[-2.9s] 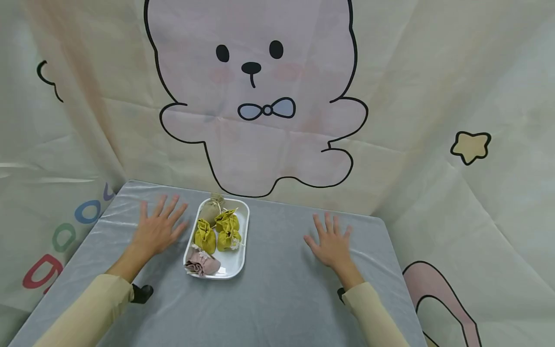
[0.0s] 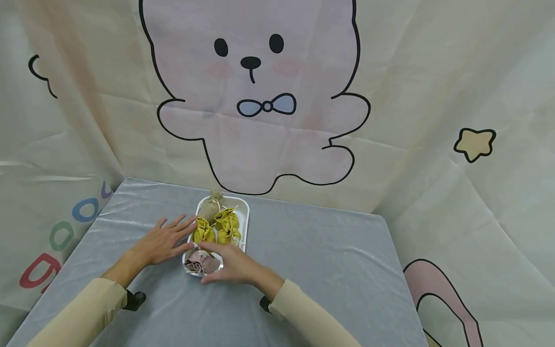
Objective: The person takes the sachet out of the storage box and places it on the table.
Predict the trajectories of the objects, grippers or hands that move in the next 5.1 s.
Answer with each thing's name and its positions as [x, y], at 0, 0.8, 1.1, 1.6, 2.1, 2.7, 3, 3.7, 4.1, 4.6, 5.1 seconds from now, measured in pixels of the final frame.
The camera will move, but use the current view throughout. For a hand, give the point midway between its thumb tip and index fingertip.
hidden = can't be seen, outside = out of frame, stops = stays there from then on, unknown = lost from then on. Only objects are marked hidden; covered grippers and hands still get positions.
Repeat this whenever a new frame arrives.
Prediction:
pink drawstring sachet: [202, 263] [196, 264] [196, 263] [198, 262] [204, 260] [221, 244] [236, 237] [278, 230] [288, 227] stops
right hand: [201, 264] [196, 271] [194, 270] [196, 264] [203, 253] [223, 236] [241, 227] [286, 221] [297, 219] stops

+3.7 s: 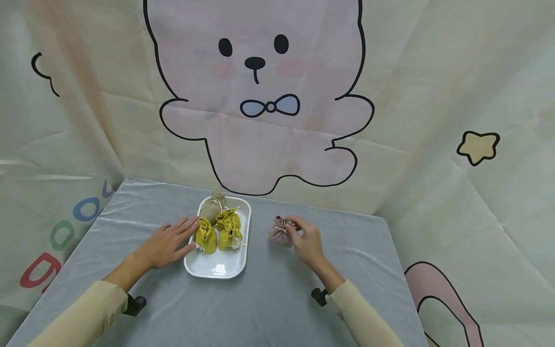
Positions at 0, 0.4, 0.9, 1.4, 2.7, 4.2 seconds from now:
pink drawstring sachet: [281, 231] [291, 229] [294, 231] [293, 231] [292, 238] [292, 238]
right hand: [288, 223] [299, 220] [303, 221] [303, 220] [244, 224] [230, 229]

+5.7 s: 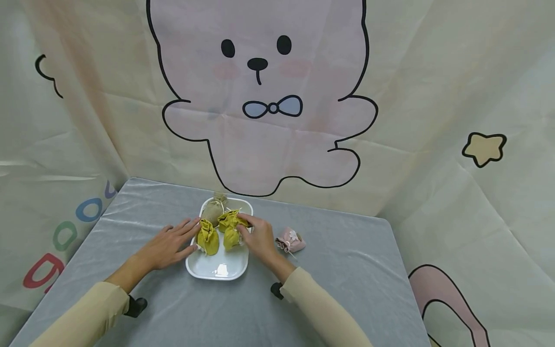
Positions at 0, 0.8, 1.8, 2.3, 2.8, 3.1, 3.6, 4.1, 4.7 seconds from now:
yellow drawstring sachet: [232, 234] [253, 224] [268, 227] [270, 229] [267, 226] [266, 222] stops
right hand: [239, 222] [260, 212] [276, 216] [277, 219] [271, 216] [257, 217] [231, 223] [209, 233] [204, 233]

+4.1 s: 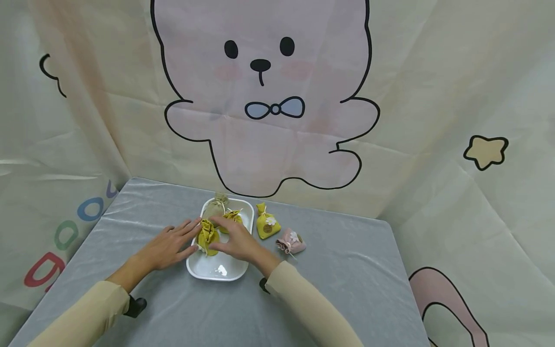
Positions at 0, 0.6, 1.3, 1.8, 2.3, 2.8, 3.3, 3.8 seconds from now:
yellow drawstring sachet: [208, 238] [208, 238] [206, 239] [206, 241] [206, 241] [208, 241] [217, 238] [222, 237]
right hand: [210, 233] [205, 233] [202, 232] [201, 230] [204, 229] [206, 229] [215, 226] [221, 227]

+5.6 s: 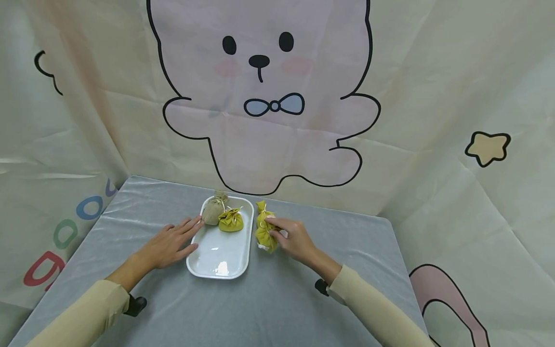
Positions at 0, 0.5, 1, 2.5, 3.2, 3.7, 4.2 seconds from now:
right hand: [269, 228] [268, 234] [269, 234] [232, 215] stops

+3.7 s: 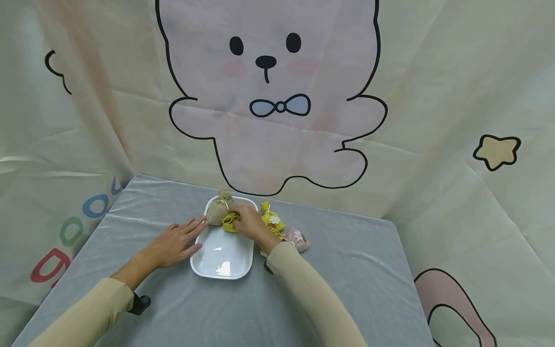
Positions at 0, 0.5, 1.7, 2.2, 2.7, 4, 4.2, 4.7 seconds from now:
yellow drawstring sachet: [231, 222] [231, 223] [236, 218] [250, 210] [268, 204] [289, 216] stops
right hand: [233, 218] [234, 216] [239, 207] [254, 198] [275, 192] [297, 205] [297, 206] [292, 199]

